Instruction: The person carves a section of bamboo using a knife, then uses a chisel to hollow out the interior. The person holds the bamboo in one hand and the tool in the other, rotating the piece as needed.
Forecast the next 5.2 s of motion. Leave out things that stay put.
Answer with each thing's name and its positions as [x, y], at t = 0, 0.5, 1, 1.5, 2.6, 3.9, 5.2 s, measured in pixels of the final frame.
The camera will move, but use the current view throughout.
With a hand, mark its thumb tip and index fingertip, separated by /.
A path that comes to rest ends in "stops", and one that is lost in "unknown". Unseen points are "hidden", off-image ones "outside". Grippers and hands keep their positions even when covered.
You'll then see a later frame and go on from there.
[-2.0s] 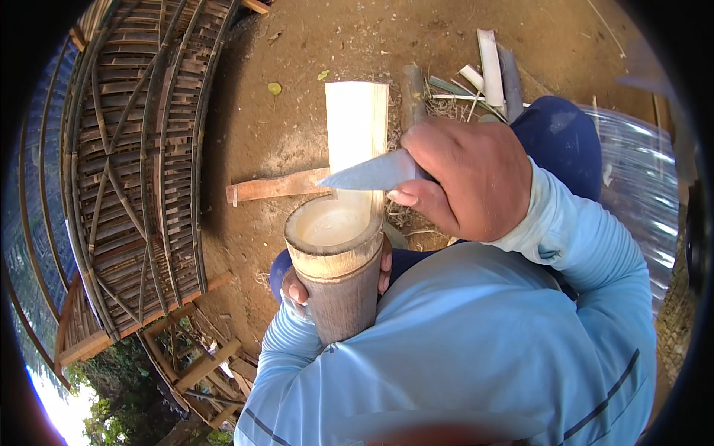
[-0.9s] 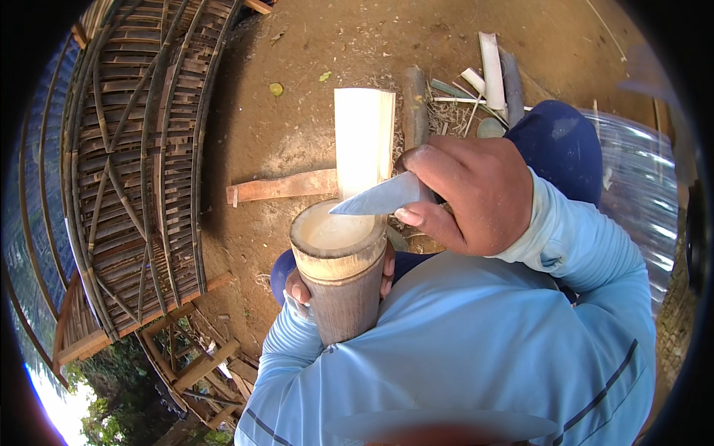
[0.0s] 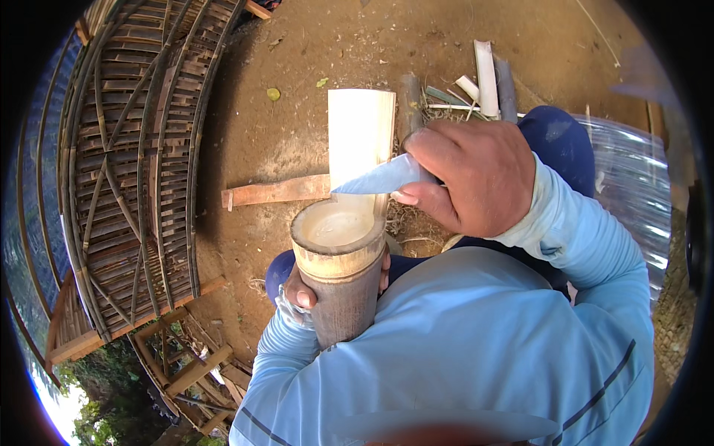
short pointed carving knife: [395, 175] [432, 27] [395, 208] [398, 147] [384, 198] [406, 7] [384, 206]
left hand: [302, 307]/[372, 219] [307, 306]/[372, 220] [319, 314]/[361, 226] [324, 314]/[353, 219] [321, 319]/[354, 225] [315, 321]/[351, 227] [305, 317]/[352, 228]
right hand: [406, 193]/[435, 163] [455, 48]/[454, 41] [409, 224]/[413, 186] [400, 160]/[434, 140] [395, 216]/[422, 184] [419, 47]/[437, 45] [393, 221]/[408, 184]

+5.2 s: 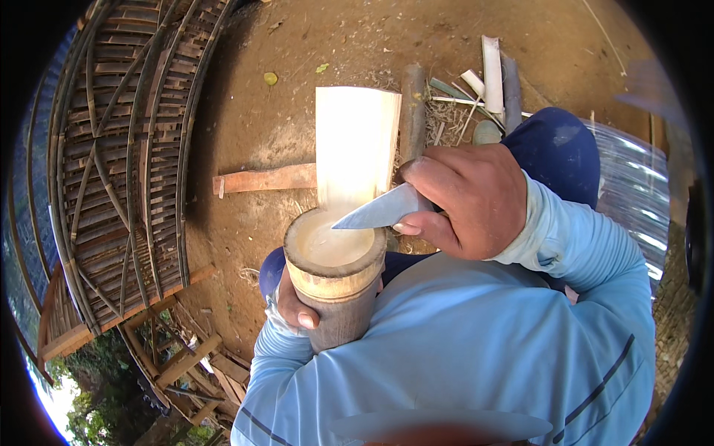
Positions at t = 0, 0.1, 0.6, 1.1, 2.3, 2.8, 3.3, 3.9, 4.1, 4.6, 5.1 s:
short pointed carving knife: [397, 206] [397, 203] [423, 136] [388, 225] [393, 220] [402, 166] [403, 159] [402, 204] [401, 186] [425, 121] [393, 207]
left hand: [309, 323]/[357, 226] [309, 324]/[358, 226] [299, 324]/[361, 223] [269, 318]/[361, 232] [277, 320]/[369, 232] [281, 321]/[370, 224] [286, 322]/[366, 224] [307, 327]/[358, 226] [311, 328]/[356, 226] [321, 319]/[347, 217] [344, 328]/[325, 213]
right hand: [407, 223]/[424, 184] [405, 221]/[424, 181] [422, 163]/[444, 139] [397, 243]/[413, 198] [402, 237]/[422, 195] [409, 193]/[434, 158] [408, 177]/[435, 147] [414, 221]/[428, 181] [406, 203]/[443, 173] [442, 140]/[439, 123] [403, 226]/[406, 188]

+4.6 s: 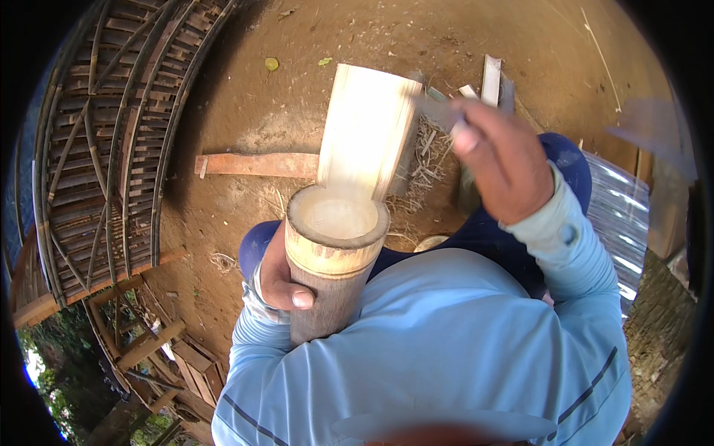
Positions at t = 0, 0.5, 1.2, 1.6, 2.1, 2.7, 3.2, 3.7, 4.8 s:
short pointed carving knife: [442, 114] [396, 193] [468, 19] [395, 186] [391, 190] [438, 35] [386, 165] [412, 58] [415, 89]
left hand: [308, 300]/[342, 201] [335, 310]/[321, 193] [328, 312]/[312, 196] [293, 312]/[352, 215] [314, 338]/[351, 213] [305, 339]/[350, 212] [311, 341]/[347, 206] [313, 345]/[340, 205] [324, 337]/[330, 191]
right hand: [458, 132]/[453, 119] [403, 213]/[410, 176] [472, 53]/[473, 47] [404, 197]/[412, 163] [402, 205]/[406, 166] [441, 62]/[447, 54] [389, 190]/[400, 150] [429, 76]/[440, 56] [420, 117]/[431, 101]

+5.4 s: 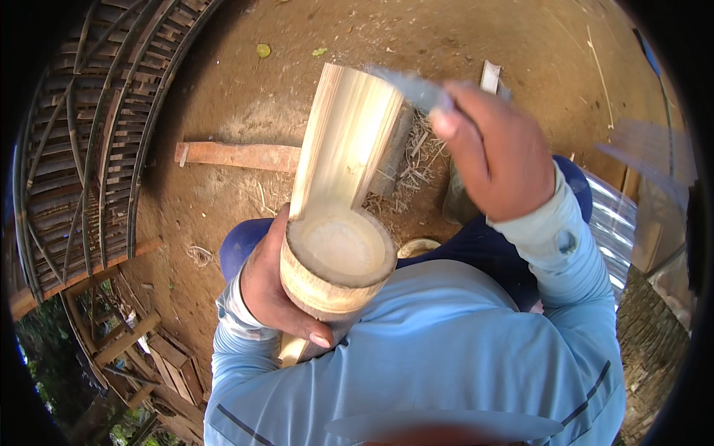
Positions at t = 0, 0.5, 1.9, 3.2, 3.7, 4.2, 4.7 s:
carved bamboo section: [337, 249] [334, 251] [332, 251] [329, 250] [328, 251] [320, 247] [329, 254]
short pointed carving knife: [423, 94] [399, 182] [409, 157] [407, 158] [480, 41] [440, 91] [400, 193]
left hand: [326, 356]/[323, 197] [327, 356]/[319, 196] [325, 356]/[318, 198] [325, 350]/[313, 199] [322, 346]/[310, 201] [307, 343]/[296, 188] [327, 325]/[319, 157]
right hand: [438, 107]/[453, 98] [404, 201]/[411, 163] [418, 172]/[423, 136] [415, 178]/[424, 135] [480, 69]/[482, 62] [454, 122]/[426, 114] [408, 210]/[407, 173]

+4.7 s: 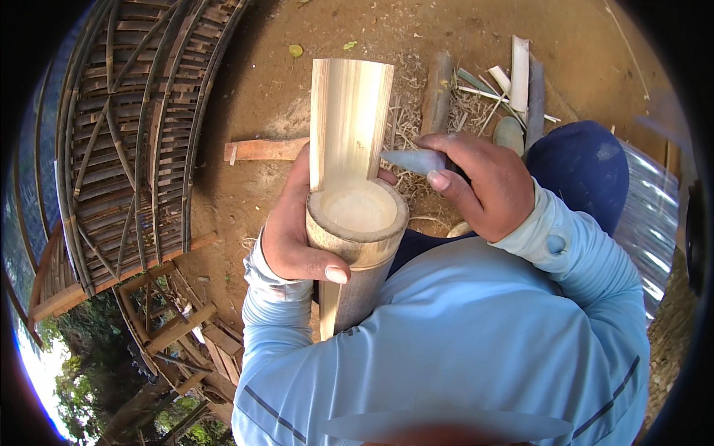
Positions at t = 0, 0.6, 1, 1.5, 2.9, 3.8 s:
carved bamboo section: [356, 219] [354, 218] [353, 220] [354, 224] [348, 223] [371, 212]
short pointed carving knife: [425, 162] [414, 154] [413, 151] [452, 30] [423, 137] [469, 84]
left hand: [349, 280]/[347, 136] [345, 267]/[348, 152] [342, 275]/[346, 150] [345, 279]/[346, 156] [324, 259]/[355, 149] [357, 113]/outside
right hand: [433, 177]/[431, 143] [426, 170]/[426, 135] [426, 165]/[424, 130] [461, 57]/[459, 46] [434, 148]/[431, 124] [482, 104]/[473, 95]

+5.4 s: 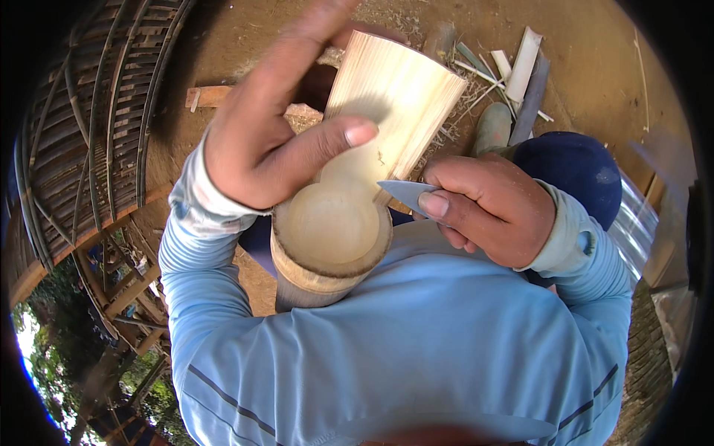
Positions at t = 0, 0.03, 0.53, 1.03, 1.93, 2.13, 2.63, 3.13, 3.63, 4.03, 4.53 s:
carved bamboo section: [337, 214] [336, 211] [331, 194] [336, 193] [336, 188] [332, 188] [333, 186] [329, 188] [329, 183] [322, 177] [315, 174]
short pointed carving knife: [417, 197] [415, 197] [414, 194] [422, 185] [445, 136] [439, 146] [435, 154] [426, 163] [436, 129] [436, 103] [460, 48]
left hand: [383, 182]/outside [385, 185]/outside [416, 126]/[426, 25] [414, 170]/[445, 30] [386, 164]/[437, 43] [384, 179]/[438, 44] [386, 169]/[440, 39] [388, 172]/[431, 35] [390, 144]/[423, 34] [392, 115]/[412, 32] [397, 89]/[406, 31]
right hand: [427, 202]/[438, 216] [427, 202]/[438, 215] [428, 197]/[450, 214] [439, 189]/[459, 211] [461, 135]/[476, 184] [456, 148]/[473, 188] [452, 152]/[471, 192] [446, 162]/[466, 196] [448, 127]/[470, 177] [445, 102]/[459, 151] [469, 59]/[467, 106]

